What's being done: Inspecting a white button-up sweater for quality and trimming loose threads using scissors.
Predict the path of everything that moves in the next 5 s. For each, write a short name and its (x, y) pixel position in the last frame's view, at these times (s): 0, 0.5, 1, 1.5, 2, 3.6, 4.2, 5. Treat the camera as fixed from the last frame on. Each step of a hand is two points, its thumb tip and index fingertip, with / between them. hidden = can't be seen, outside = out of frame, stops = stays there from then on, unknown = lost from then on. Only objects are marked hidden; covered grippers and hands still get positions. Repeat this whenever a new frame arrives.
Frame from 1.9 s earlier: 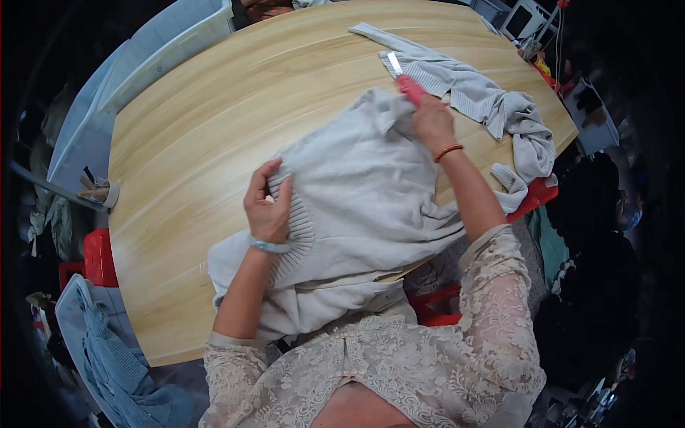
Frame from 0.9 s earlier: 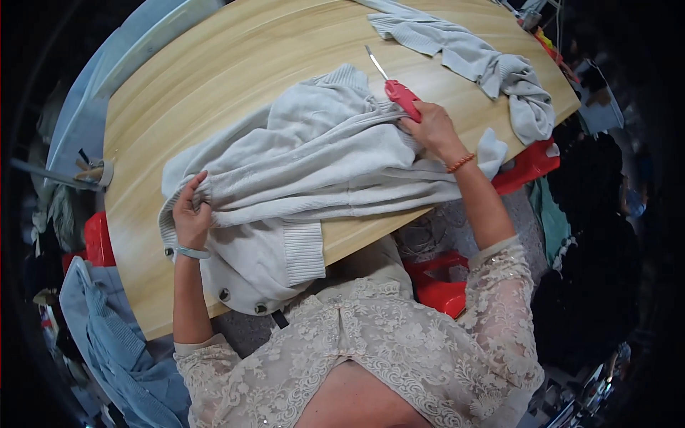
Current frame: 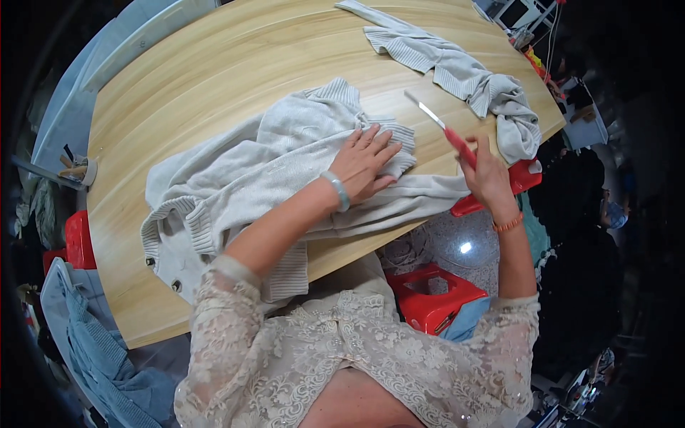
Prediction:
red-handled trimming tool with long metal blade: (454, 139) (417, 175) (435, 167) (284, 213) (474, 136) (393, 98) (369, 98) (345, 39)
white button-up knit sweater: (466, 75) (466, 75) (466, 75) (466, 75) (466, 75) (329, 92) (296, 80) (309, 81)
left hand: (392, 179)/(397, 146) (395, 178)/(395, 142) (398, 177)/(396, 141) (393, 175)/(391, 139) (383, 175)/(384, 139) (263, 131)/(255, 131) (221, 116)/(209, 103) (327, 142)/(318, 63)
right hand: (464, 157)/(472, 143) (430, 193)/(433, 178) (445, 184)/(449, 168) (315, 221)/(314, 203) (472, 155)/(480, 163) (399, 133)/(407, 124) (375, 135)/(385, 120) (337, 73)/(335, 76)

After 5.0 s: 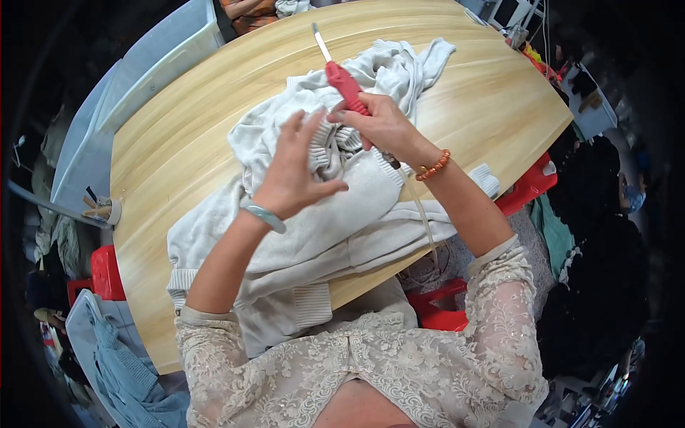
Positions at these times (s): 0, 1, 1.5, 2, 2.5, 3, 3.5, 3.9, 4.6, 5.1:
red-handled trimming tool with long metal blade: (340, 79) (363, 81) (571, 18) (458, 73) (368, 166) (489, 124) (392, 178) (411, 212) (452, 183) (367, 249)
white button-up knit sweater: (316, 118) (242, 120) (357, 40) (338, 170) (296, 173) (284, 217) (296, 229) (302, 227) (305, 215) (305, 215)
left hand: (336, 181)/(318, 107) (99, 102)/(104, 87) outside (115, 142)/(116, 136) (348, 225)/(354, 204) (157, 354)/(155, 323) (195, 295)/(201, 290) (184, 284)/(192, 279) (395, 243)/(401, 210) (409, 241)/(414, 205)
right hand: (337, 115)/(336, 116) (375, 104)/(377, 102) (553, 31)/(554, 25) (466, 147)/(452, 105) (372, 223)/(366, 180) (486, 166)/(479, 148) (404, 211)/(404, 195) (429, 234)/(420, 227) (468, 195)/(466, 182) (391, 257)/(386, 242)

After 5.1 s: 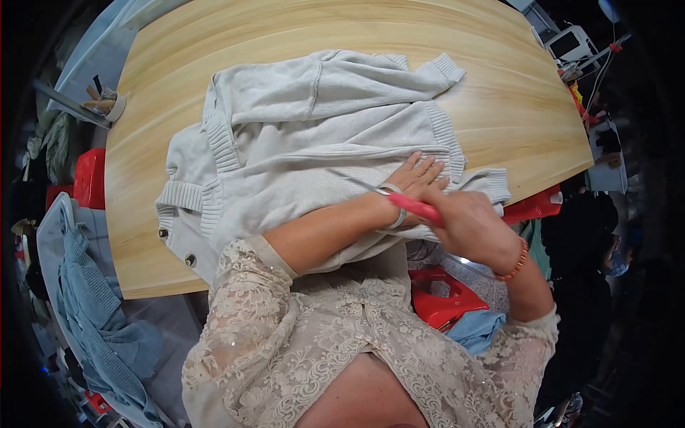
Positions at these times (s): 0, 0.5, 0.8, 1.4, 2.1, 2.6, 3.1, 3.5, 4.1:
red-handled trimming tool with long metal blade: (407, 203) (472, 196) (402, 195) (496, 127) (489, 138) (351, 65) (340, 48) (412, 32) (489, 221)
white button-up knit sweater: (326, 155) (326, 155) (326, 155) (328, 154) (330, 146) (336, 172) (341, 151) (348, 157) (357, 167)
left hand: (433, 211)/(447, 178) (442, 209)/(445, 177) (438, 208)/(447, 175) (295, 105)/(293, 96) (360, 161)/(391, 147) (336, 267)/(350, 252) (302, 250)/(315, 237) (262, 217)/(275, 201) (296, 263)/(296, 245)
right hand: (428, 219)/(429, 202) (478, 216)/(484, 202) (422, 213)/(425, 195) (480, 152)/(479, 143) (479, 155)/(481, 157) (354, 105)/(377, 92) (357, 71)/(360, 67) (418, 63)/(424, 62) (494, 233)/(499, 220)

